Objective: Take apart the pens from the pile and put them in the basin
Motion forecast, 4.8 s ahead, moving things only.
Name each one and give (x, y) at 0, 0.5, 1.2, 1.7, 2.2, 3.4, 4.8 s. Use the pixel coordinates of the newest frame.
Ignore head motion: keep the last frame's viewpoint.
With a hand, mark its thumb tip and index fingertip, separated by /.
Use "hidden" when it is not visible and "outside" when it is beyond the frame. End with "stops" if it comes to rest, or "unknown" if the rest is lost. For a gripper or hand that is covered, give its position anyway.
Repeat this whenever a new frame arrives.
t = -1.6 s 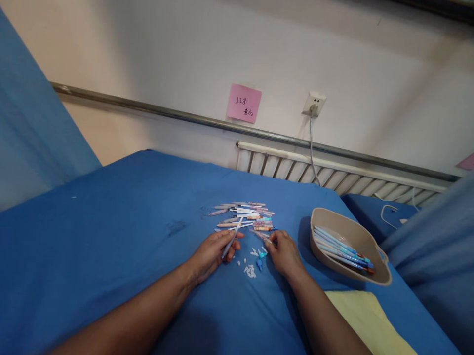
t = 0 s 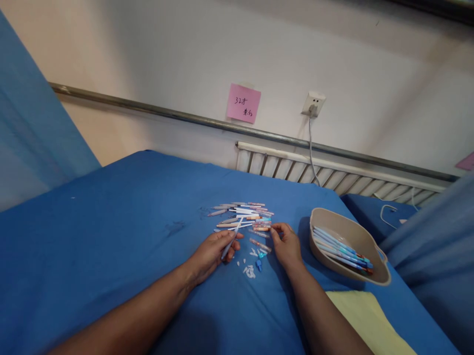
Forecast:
translucent pen front section with white refill: (232, 240) (223, 233) (208, 221) (213, 224) (221, 226) (237, 245) (236, 257)
pale pen barrel with turquoise end: hidden hidden (265, 228) (264, 229) (261, 228) (265, 236) (255, 254)
left hand: (237, 232)/(243, 236) (228, 226)/(234, 228) (212, 216)/(218, 215) (217, 218)/(223, 219) (226, 225)/(231, 227) (243, 246)/(245, 244) (245, 252)/(243, 260)
right hand: (273, 229)/(270, 229) (266, 224)/(266, 221) (266, 230)/(269, 228) (265, 233)/(267, 229) (264, 232)/(264, 232) (274, 237)/(268, 243) (255, 258)/(252, 256)

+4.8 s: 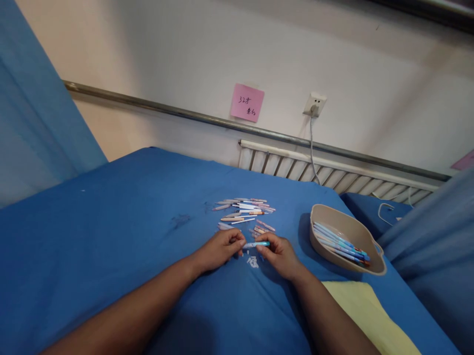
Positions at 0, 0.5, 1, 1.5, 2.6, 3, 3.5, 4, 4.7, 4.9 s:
translucent pen front section with white refill: (240, 247) (239, 245) (240, 244) (237, 238) (239, 241) (242, 239) (243, 246) (244, 250) (253, 240) (253, 240)
pale pen barrel with turquoise end: (258, 245) (257, 245) (258, 244) (261, 239) (261, 244) (263, 242) (262, 243) (253, 253) (275, 230) (274, 230)
left hand: (248, 242)/(246, 249) (247, 239)/(241, 246) (248, 241)/(243, 244) (247, 239)/(242, 236) (246, 244)/(246, 244) (247, 242)/(250, 240) (248, 250)/(247, 249) (246, 253)/(248, 251) (251, 248)/(253, 245) (251, 246)/(251, 249)
right hand: (257, 248)/(255, 247) (257, 247)/(255, 248) (258, 247)/(256, 248) (261, 243)/(262, 242) (259, 244)/(260, 248) (260, 243)/(259, 243) (257, 247)/(258, 245) (251, 258)/(244, 252) (276, 228)/(274, 232) (273, 230)/(271, 233)

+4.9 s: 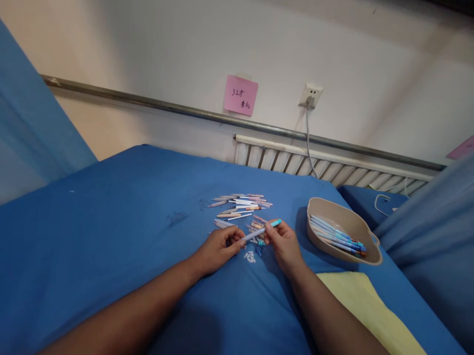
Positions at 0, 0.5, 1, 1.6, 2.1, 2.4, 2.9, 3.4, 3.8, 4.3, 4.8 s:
translucent pen front section with white refill: (249, 237) (241, 230) (232, 222) (226, 221) (226, 221) (227, 220) (225, 221) (234, 235) (236, 234) stops
pale pen barrel with turquoise end: (270, 226) (254, 218) (240, 206) (232, 205) (231, 205) (231, 205) (230, 207) (242, 223) (247, 220) (247, 220) (250, 223)
dark blue pen topper: (258, 251) (258, 251) hidden hidden hidden hidden hidden (249, 241) (248, 241) (255, 234) (253, 238)
left hand: (247, 243)/(247, 245) (244, 233)/(243, 233) (236, 226)/(235, 219) (232, 224)/(232, 222) (234, 226)/(234, 222) (234, 225)/(234, 222) (236, 227)/(235, 227) (249, 240)/(249, 238) (249, 238)/(246, 241) (252, 238)/(248, 241) (252, 244)/(248, 245)
right hand: (268, 225)/(267, 229) (265, 228)/(265, 234) (261, 251)/(261, 248) (275, 253)/(272, 250) (270, 245)/(265, 241) (265, 244)/(263, 243) (266, 242)/(263, 241) (249, 242)/(250, 245) (247, 245)/(247, 246) (260, 230)/(260, 229) (257, 233)/(257, 232)

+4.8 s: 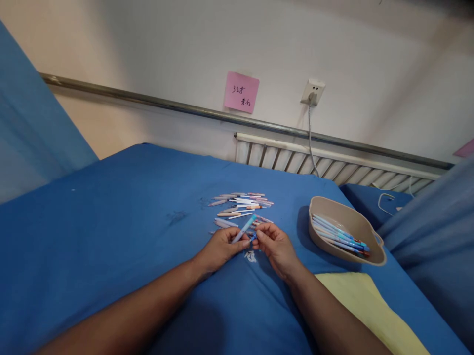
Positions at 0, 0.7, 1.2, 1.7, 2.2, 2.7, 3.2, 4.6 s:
pale pen barrel with turquoise end: (250, 222) (247, 218) (247, 219) (245, 214) (255, 229) (256, 230) stops
dark blue pen topper: (254, 238) (252, 238) (250, 240) (250, 238) (272, 223) (271, 224) (270, 226) (274, 224)
left hand: (253, 243)/(249, 244) (252, 239)/(245, 244) (251, 237)/(245, 245) (246, 226)/(245, 238) (248, 233)/(249, 247) (248, 234)/(247, 247) (248, 236)/(247, 248) (248, 238)/(246, 249)
right hand: (258, 233)/(257, 232) (255, 236)/(255, 234) (253, 239)/(254, 236) (255, 236)/(256, 234) (277, 221)/(276, 219) (276, 222)/(275, 219) (275, 223)/(274, 220) (279, 221)/(276, 220)

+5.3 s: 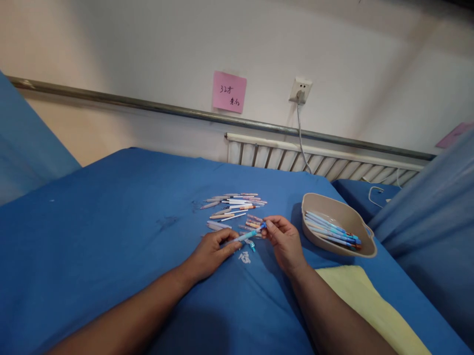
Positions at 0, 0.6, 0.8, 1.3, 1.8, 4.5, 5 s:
left hand: (241, 244)/(240, 247) (241, 243)/(239, 248) (242, 245)/(242, 251) (244, 247)/(243, 254) (244, 245)/(242, 253) (331, 216)/(329, 216) (300, 203)/(299, 201)
right hand: (268, 223)/(266, 221) (263, 229)/(261, 225) (261, 227)/(261, 224) (259, 227)/(261, 230) (270, 221)/(257, 221) unknown

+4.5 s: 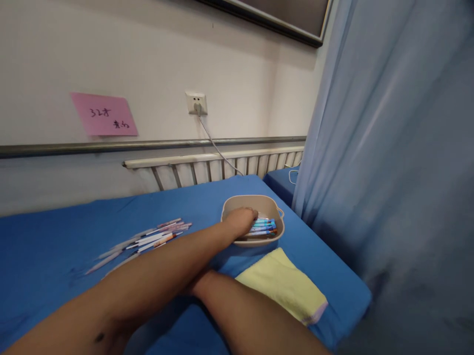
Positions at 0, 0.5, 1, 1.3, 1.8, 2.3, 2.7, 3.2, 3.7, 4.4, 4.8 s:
white pen refill: (138, 277) (138, 277) (138, 277) (138, 277) (136, 286) (141, 289) (141, 293) (128, 276) (112, 297) (131, 276) (149, 260)
translucent gray pen grip section: hidden hidden (96, 332) (96, 332) (95, 339) (84, 347) outside (79, 351) (75, 353) (81, 354) (88, 353)
left hand: (254, 222)/(255, 221) (202, 229)/(207, 225) (65, 322)/(79, 309) (70, 325)/(87, 313) (92, 345)/(99, 331) (88, 346)/(90, 345) outside (81, 354)/(85, 348) (79, 353)/(91, 341) (86, 354)/(94, 346) (85, 341)/(98, 332)

